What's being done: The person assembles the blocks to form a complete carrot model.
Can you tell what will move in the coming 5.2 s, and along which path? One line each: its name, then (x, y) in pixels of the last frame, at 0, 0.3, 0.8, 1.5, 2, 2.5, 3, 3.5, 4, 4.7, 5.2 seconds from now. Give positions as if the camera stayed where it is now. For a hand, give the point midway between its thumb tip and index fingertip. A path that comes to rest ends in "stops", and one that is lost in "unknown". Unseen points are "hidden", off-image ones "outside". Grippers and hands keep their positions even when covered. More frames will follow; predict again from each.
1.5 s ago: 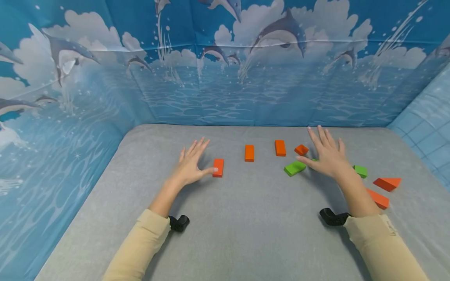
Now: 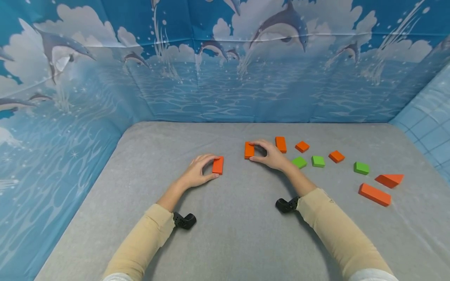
orange rectangular block: (218, 165) (218, 165) (218, 165) (236, 168) (241, 170) stops
orange rectangular block: (250, 151) (251, 157) (251, 169) stops
orange rectangular block: (281, 144) (281, 144) (281, 144) (281, 144) (281, 144) (281, 144) (281, 144) (281, 144) (274, 149) (262, 169) (262, 170)
left hand: (226, 167) (226, 166) (226, 166) (244, 171) (248, 172) stops
right hand: (256, 151) (259, 159) (259, 172) (259, 173) (259, 172) (259, 171) (284, 140) (288, 144) (280, 150) (268, 171) (268, 172)

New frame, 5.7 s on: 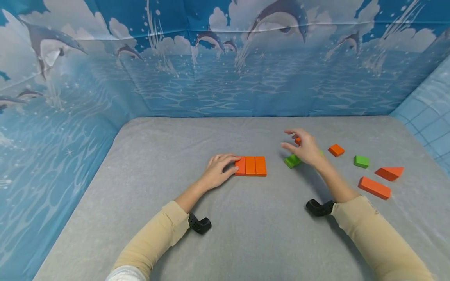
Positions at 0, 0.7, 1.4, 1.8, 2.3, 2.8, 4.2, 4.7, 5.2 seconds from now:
small orange square block: (300, 140) (302, 140) (268, 146) (249, 172) (245, 180) stops
small orange square block: (336, 150) (336, 150) (336, 150) (336, 150) (336, 150) (336, 150) (336, 150) (334, 150) (299, 152)
right hand: (289, 139) (309, 141) (276, 148) (255, 173) (252, 180) (253, 181) (343, 149) (344, 148) (310, 154)

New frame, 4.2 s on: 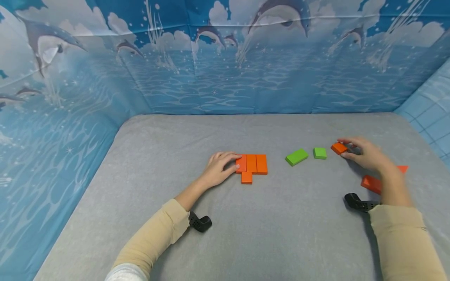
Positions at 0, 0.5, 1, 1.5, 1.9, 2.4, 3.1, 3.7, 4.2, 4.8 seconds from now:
small orange square block: (339, 148) (337, 148) (301, 150) (263, 175) (259, 179) stops
right hand: (346, 146) (347, 146) (312, 152) (273, 175) (268, 180) (267, 180) (277, 171) (375, 180) (392, 190) (386, 186)

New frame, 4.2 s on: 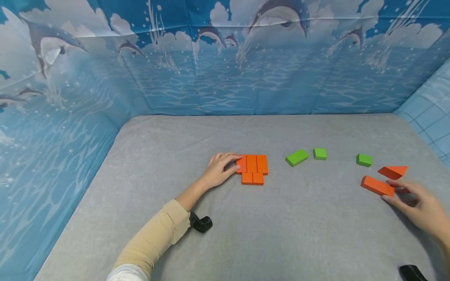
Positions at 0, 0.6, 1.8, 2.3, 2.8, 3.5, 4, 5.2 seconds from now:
thick orange bar block: (378, 187) (372, 183) (253, 190) stops
orange triangular block: (393, 172) (393, 172) (393, 172) (393, 172) (393, 172) (393, 172) (393, 172) (328, 160)
right hand: (392, 189) (385, 185) (266, 191) (265, 190) (265, 190) (312, 162) (394, 162) (336, 162)

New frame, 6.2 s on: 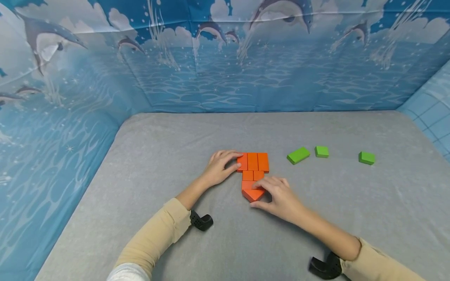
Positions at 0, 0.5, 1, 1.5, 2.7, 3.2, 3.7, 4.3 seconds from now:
green rectangular block: (298, 155) (298, 155) (298, 155) (298, 155) (298, 155) (299, 156) (285, 144) (254, 144)
left hand: (248, 159) (248, 160) (248, 158) (251, 169) unknown
right hand: (259, 198) (258, 198) (258, 198) (258, 198) (310, 151) (309, 154) (297, 144) (266, 143)

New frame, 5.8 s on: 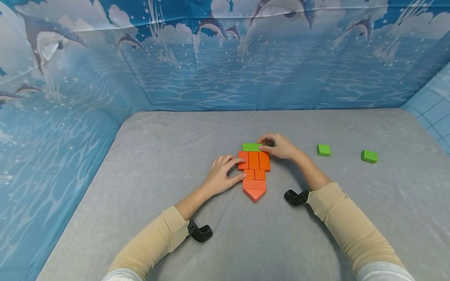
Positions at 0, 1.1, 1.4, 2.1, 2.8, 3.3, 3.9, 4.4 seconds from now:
small green square block: (324, 150) (324, 150) (324, 150) (320, 146) (272, 136) (266, 140) stops
right hand: (265, 146) (300, 134) (328, 142) (329, 145) (283, 137) (275, 140) (276, 141) (318, 132)

